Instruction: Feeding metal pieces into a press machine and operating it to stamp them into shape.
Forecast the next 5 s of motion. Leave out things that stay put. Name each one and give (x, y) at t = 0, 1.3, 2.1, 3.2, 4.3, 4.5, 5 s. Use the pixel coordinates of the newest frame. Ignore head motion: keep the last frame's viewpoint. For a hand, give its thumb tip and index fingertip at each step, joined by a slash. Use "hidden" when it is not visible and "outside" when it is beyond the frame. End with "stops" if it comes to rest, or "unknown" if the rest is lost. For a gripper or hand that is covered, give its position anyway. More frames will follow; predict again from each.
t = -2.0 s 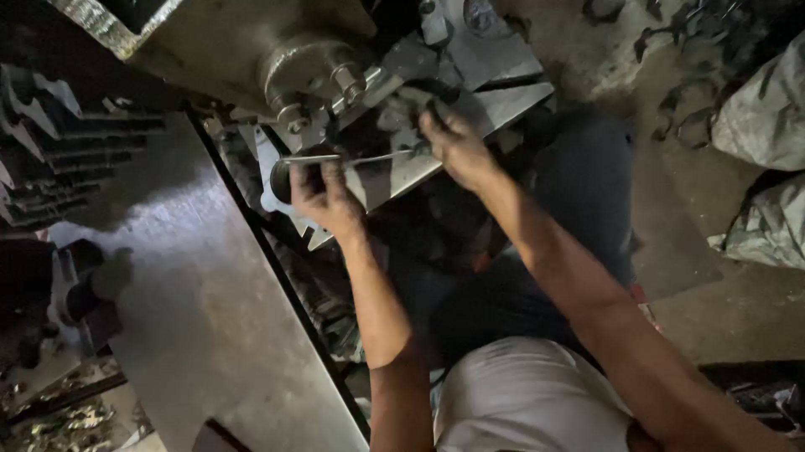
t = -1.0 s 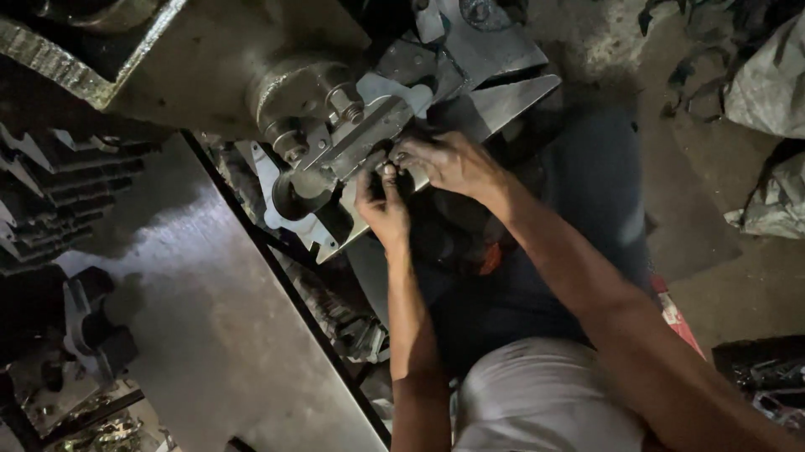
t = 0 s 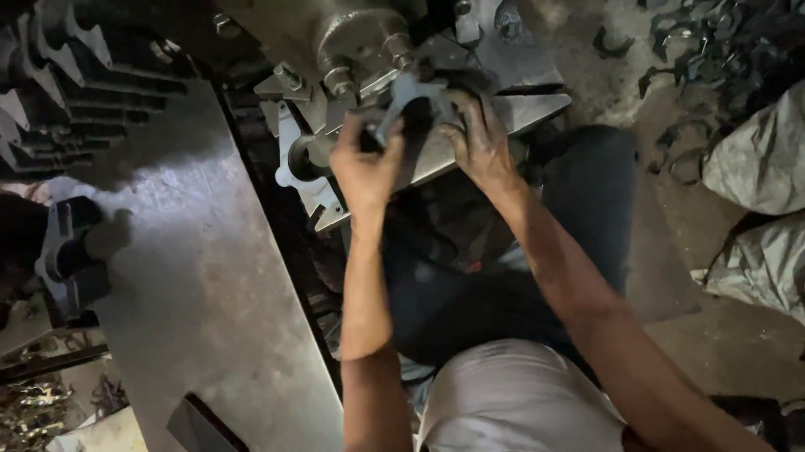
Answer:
flat grey metal plate with U-shaped cutout: (284, 169) (284, 169) (367, 169) (352, 158) (402, 110) (397, 100) (409, 114)
left hand: (396, 127)/(384, 119) (373, 145)/(356, 136) (356, 169)/(347, 169) (381, 182)/(382, 179) (394, 168)/(397, 157) (393, 170)/(397, 160) (394, 174)/(393, 178)
right hand: (441, 124)/(457, 97) (446, 105)/(455, 78) (455, 168)/(448, 177) (401, 154)/(404, 171) (423, 171)/(409, 156) (420, 177)/(411, 160) (416, 166)/(407, 141)

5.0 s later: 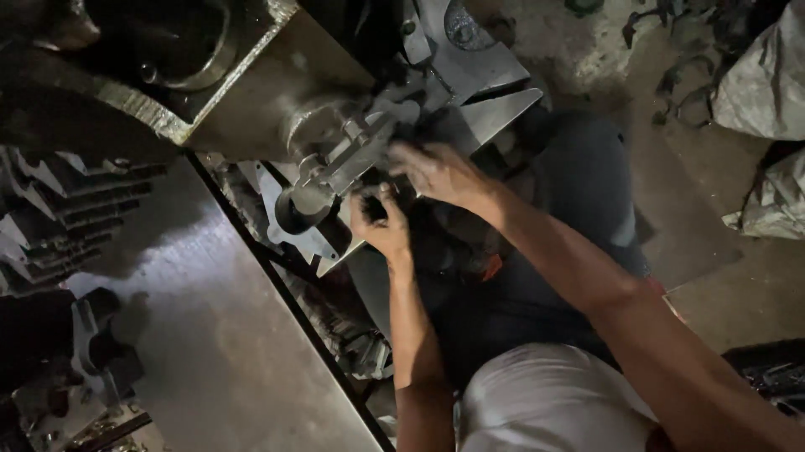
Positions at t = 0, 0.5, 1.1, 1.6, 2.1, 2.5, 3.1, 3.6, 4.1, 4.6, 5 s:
flat grey metal plate with U-shaped cutout: (381, 126) (377, 103) (354, 131) (371, 127) (378, 127) (488, 30) hidden hidden hidden hidden hidden
flat grey metal plate with U-shaped cutout: (275, 226) (275, 226) (275, 226) (275, 226) (275, 226) (269, 238) (339, 211) (329, 210) (352, 191) (372, 179) (376, 140)
left hand: (382, 186)/(382, 189) (382, 143)/(374, 118) (357, 187)/(349, 183) (362, 184)/(354, 180) (325, 202)/(279, 202) (274, 229)/(262, 235) (362, 193)/(374, 195) (369, 206)/(373, 204) (374, 195)/(350, 175) (389, 183)/(384, 176) (395, 207)/(393, 193)
right hand: (402, 173)/(387, 151) (408, 136)/(408, 113) (425, 129)/(406, 116) (428, 123)/(411, 112) (419, 129)/(425, 112) (509, 40)/(518, 39) (400, 192)/(405, 209) (398, 176)/(407, 195) (428, 135)/(430, 136) (412, 205)/(404, 207) (414, 198)/(401, 188)

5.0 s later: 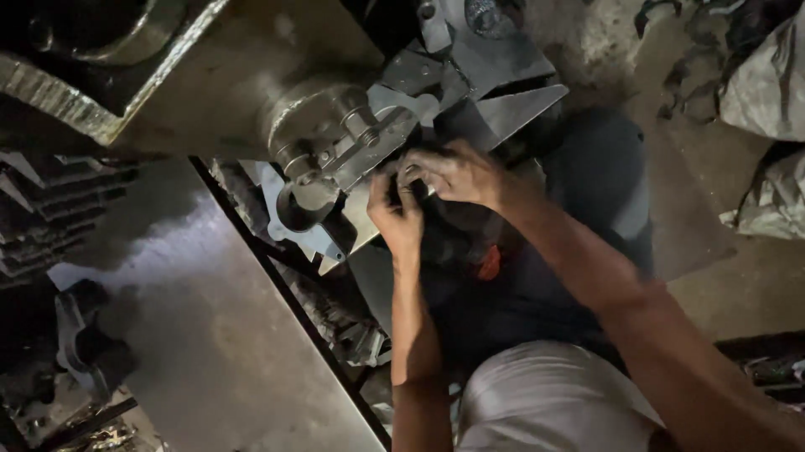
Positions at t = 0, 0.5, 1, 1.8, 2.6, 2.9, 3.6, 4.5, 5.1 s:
flat grey metal plate with U-shaped cutout: (390, 105) (420, 107) (394, 98) (332, 140) (364, 152) (571, 32) hidden hidden hidden
flat grey metal plate with U-shaped cutout: (277, 221) (277, 221) (277, 221) (277, 221) (277, 221) (273, 203) (328, 187) (345, 179) (323, 186)
left hand: (401, 182)/(401, 168) (406, 171)/(400, 170) (363, 137)/(352, 119) (363, 168)/(360, 166) (297, 203)/(259, 213) (265, 204)/(246, 219) (347, 174)/(357, 187) (361, 196)/(360, 193) (342, 167)/(340, 169)
right hand: (421, 174)/(408, 162) (405, 155)/(402, 113) (411, 130)/(409, 93) (417, 114)/(415, 98) (425, 117)/(425, 90) (608, 9)/(558, 2) (394, 179)/(393, 191) (409, 123)/(406, 144) (417, 147)/(408, 155)

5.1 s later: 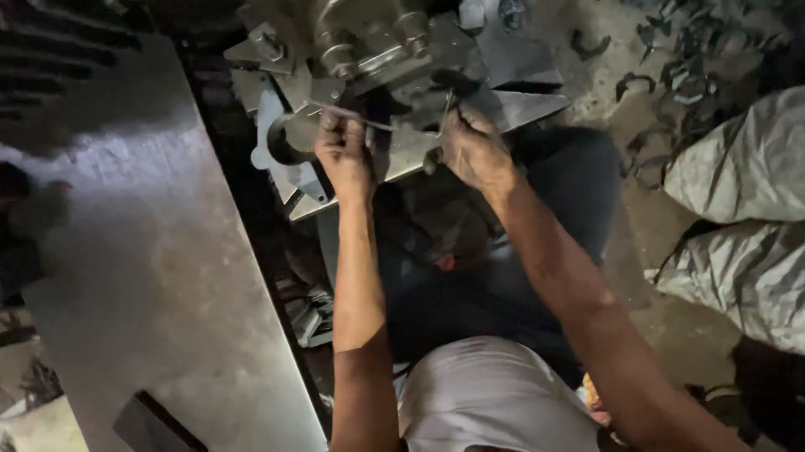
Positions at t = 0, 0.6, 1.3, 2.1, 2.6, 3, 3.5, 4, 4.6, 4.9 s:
flat grey metal plate with U-shaped cutout: (358, 118) (492, 46) (506, 56) (403, 63) (393, 66) (402, 81) (540, 29) hidden hidden hidden
flat grey metal plate with U-shaped cutout: (264, 153) (264, 153) (264, 153) (264, 153) (264, 153) (264, 153) (279, 146) (375, 137) (349, 128) (352, 130)
left hand: (363, 119)/(360, 121) (410, 148)/(408, 133) (425, 142)/(423, 128) (384, 132)/(372, 123) (385, 126)/(382, 122) (378, 123)/(372, 116) (287, 147)/(272, 165) (366, 150)/(349, 138) (374, 143)/(372, 146) (377, 151)/(383, 154)
right hand: (451, 113)/(439, 120) (430, 156)/(417, 136) (441, 115)/(478, 70) (458, 99)/(449, 79) (470, 91)/(458, 74) (452, 94)/(460, 70) (545, 53)/(562, 60) (425, 157)/(428, 172) (408, 143)/(416, 164) (408, 142)/(411, 164)

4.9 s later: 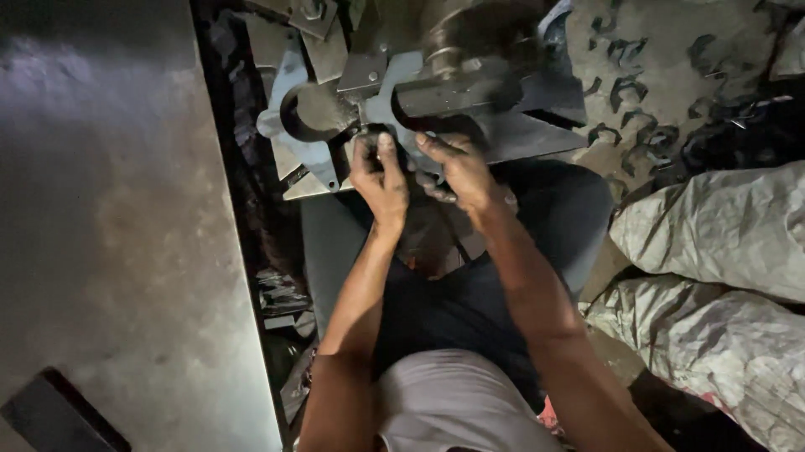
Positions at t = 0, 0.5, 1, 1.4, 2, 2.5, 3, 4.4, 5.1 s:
flat grey metal plate with U-shaped cutout: (381, 107) (447, 106) (433, 120) (471, 74) (466, 90) (470, 62) (441, 66) hidden hidden
flat grey metal plate with U-shaped cutout: (272, 123) (272, 123) (272, 123) (272, 123) (272, 123) (272, 123) (272, 123) (258, 104) (359, 121)
left hand: (387, 136)/(390, 140) (412, 124)/(398, 99) (388, 114)/(390, 114) (413, 137)/(413, 125) (427, 149)/(425, 139) (439, 106)/(454, 77) (392, 124)/(381, 106) (257, 104)/(238, 121) (364, 122)/(362, 134)
right hand: (423, 134)/(419, 157) (474, 124)/(452, 141) (460, 149)/(447, 147) (448, 140)/(440, 118) (450, 127)/(476, 87) (473, 100)/(490, 83) (465, 107)/(468, 86) (602, 69)/(626, 76) (406, 143)/(394, 158)

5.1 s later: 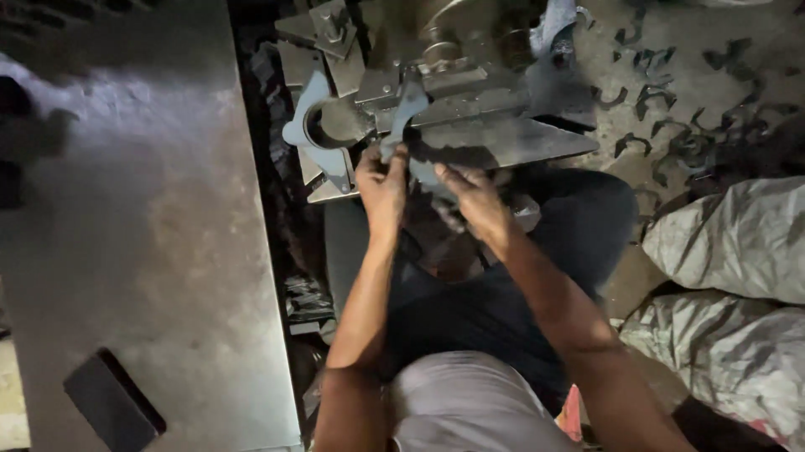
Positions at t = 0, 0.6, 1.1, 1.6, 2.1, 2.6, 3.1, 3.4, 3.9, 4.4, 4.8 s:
flat grey metal plate with U-shaped cutout: (398, 144) (401, 127) (424, 120) (402, 123) (463, 97) (465, 101) (498, 69) (439, 85) (456, 92) (471, 102) (447, 102)
flat grey metal plate with U-shaped cutout: (297, 132) (297, 132) (297, 132) (297, 132) (297, 132) (297, 132) (297, 132) (297, 132) (297, 132) (297, 132) (314, 118)
left hand: (400, 146)/(398, 157) (406, 156)/(410, 166) (426, 155)/(412, 131) (403, 124)/(401, 115) (420, 155)/(422, 142) (426, 165)/(420, 159) (439, 109)/(452, 86) (406, 124)/(366, 95) (410, 129)/(408, 123) (419, 130)/(418, 124) (332, 138)/(299, 111)
right hand: (439, 165)/(428, 179) (441, 147)/(438, 169) (507, 132)/(488, 151) (480, 151)/(468, 149) (451, 166)/(448, 147) (454, 155)/(469, 117) (492, 119)/(514, 99) (470, 135)/(481, 107) (484, 115)/(491, 105) (496, 117)/(500, 103) (478, 119)/(490, 105)

